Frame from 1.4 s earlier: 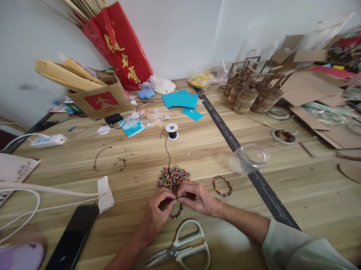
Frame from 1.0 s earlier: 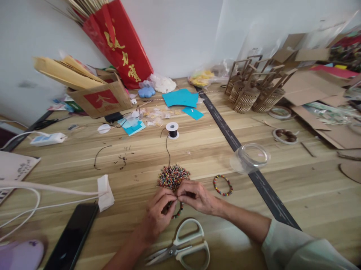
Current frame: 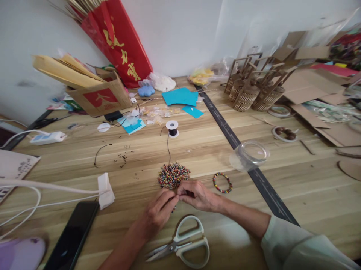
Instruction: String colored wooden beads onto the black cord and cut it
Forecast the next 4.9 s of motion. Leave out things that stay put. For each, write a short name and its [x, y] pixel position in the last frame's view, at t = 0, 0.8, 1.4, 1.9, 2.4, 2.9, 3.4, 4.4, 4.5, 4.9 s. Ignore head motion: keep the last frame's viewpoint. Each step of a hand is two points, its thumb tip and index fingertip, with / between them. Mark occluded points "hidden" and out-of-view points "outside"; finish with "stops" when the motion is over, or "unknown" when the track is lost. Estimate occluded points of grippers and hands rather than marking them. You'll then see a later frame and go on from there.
left hand: [172, 201]/[182, 200] [174, 196]/[177, 201] [174, 197]/[175, 201] [173, 197]/[176, 199] [174, 196]/[175, 202] [176, 199]/[176, 201] [174, 197]/[175, 201] stops

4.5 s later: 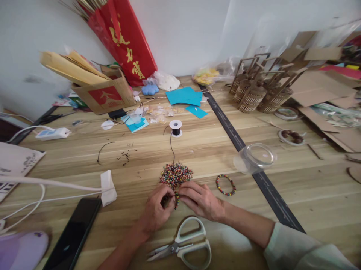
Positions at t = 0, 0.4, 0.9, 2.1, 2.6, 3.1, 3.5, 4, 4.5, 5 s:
left hand: [172, 197]/[173, 201] [174, 197]/[175, 201] [176, 196]/[177, 204] [175, 198]/[175, 206] [176, 197]/[177, 206] [175, 198]/[175, 209] [174, 197]/[174, 207] stops
right hand: [182, 200]/[177, 196] [183, 198]/[180, 202] [182, 198]/[178, 199] [182, 198]/[179, 203] [183, 197]/[182, 201] [182, 201]/[184, 208] [182, 200]/[178, 200] [181, 201]/[177, 202] stops

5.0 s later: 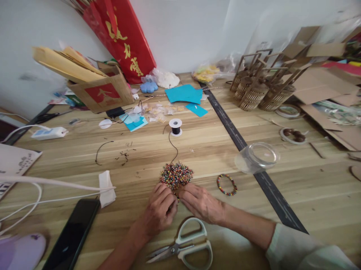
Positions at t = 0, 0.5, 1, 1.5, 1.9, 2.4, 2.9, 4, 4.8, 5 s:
multicolored bead bracelet on black cord: [177, 199] [176, 198] [173, 200] [173, 208] [173, 208] [173, 208] [173, 209] [175, 212] [173, 212] [171, 212]
left hand: [175, 198]/[176, 207] [174, 199]/[175, 211] [171, 198]/[177, 198] [178, 201]/[178, 203] [177, 202]/[180, 203] [176, 201]/[175, 205] [179, 203]/[176, 205] stops
right hand: [182, 200]/[180, 204] [183, 201]/[185, 209] [183, 202]/[182, 206] [184, 204]/[183, 208] [183, 203]/[181, 203] [182, 211]/[182, 206] [184, 204]/[181, 207] [184, 203]/[184, 206] [185, 202]/[185, 206] [184, 204]/[181, 204]

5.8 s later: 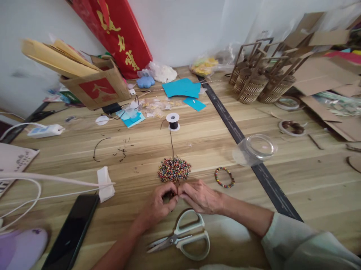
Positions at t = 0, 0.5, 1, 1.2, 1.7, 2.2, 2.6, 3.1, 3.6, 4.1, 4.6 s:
left hand: [176, 198]/[174, 200] [181, 195]/[177, 196] [175, 195]/[176, 197] [175, 195]/[175, 199] [175, 194]/[175, 197] [176, 195]/[172, 198] [176, 198]/[174, 201] [177, 196]/[175, 198] [177, 197]/[175, 198] [176, 196]/[171, 196] [169, 189]/[168, 189]
right hand: [181, 196]/[181, 198] [180, 192]/[181, 194] [180, 191]/[180, 194] [180, 192]/[179, 194] [181, 190]/[180, 193] [179, 195]/[176, 195] [180, 194]/[180, 199] [181, 194]/[181, 197] [180, 194]/[180, 198] [182, 189]/[179, 189] [177, 249]/[179, 237]

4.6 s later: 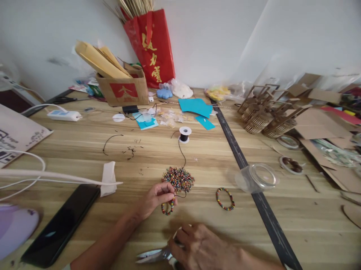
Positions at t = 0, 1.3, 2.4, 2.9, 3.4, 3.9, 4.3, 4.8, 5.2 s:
multicolored bead bracelet on black cord: [168, 205] [163, 193] [164, 194] [165, 197] [167, 200] [168, 202] stops
white-handled scissors: [171, 254] [194, 210] [194, 209] [193, 209] [191, 211] [192, 212] [191, 211] stops
left hand: [176, 196]/[173, 197] [166, 183]/[166, 180] [168, 186]/[167, 181] [169, 188]/[168, 184] [171, 192]/[170, 187] [174, 194]/[172, 190] stops
right hand: [171, 263]/[176, 250] [212, 241]/[184, 207] [204, 227]/[185, 207] [193, 226]/[182, 207] [188, 224]/[183, 205] [188, 224]/[182, 206] stops

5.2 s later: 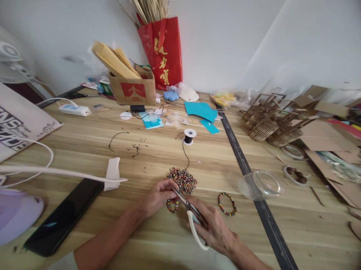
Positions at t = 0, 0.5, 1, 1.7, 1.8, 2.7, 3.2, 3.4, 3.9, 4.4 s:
multicolored bead bracelet on black cord: [173, 202] [172, 201] [171, 200] [173, 197] [173, 198] [174, 198] [174, 197] [173, 196] [173, 195] [170, 190]
left hand: [178, 195]/[177, 192] [177, 193]/[176, 190] [177, 193]/[175, 190] [181, 195]/[177, 190] [181, 197]/[178, 190] [181, 196]/[179, 181] [181, 194]/[178, 180] [181, 193]/[178, 180] [182, 192]/[178, 179] [175, 186]/[174, 181]
right hand: [189, 223]/[183, 208] [189, 220]/[182, 202] [190, 218]/[183, 200] [193, 215]/[188, 197] [192, 217]/[187, 197] [193, 215]/[187, 196] [193, 215]/[187, 196] [193, 215]/[187, 196] [194, 215]/[187, 196] [195, 222]/[187, 206]

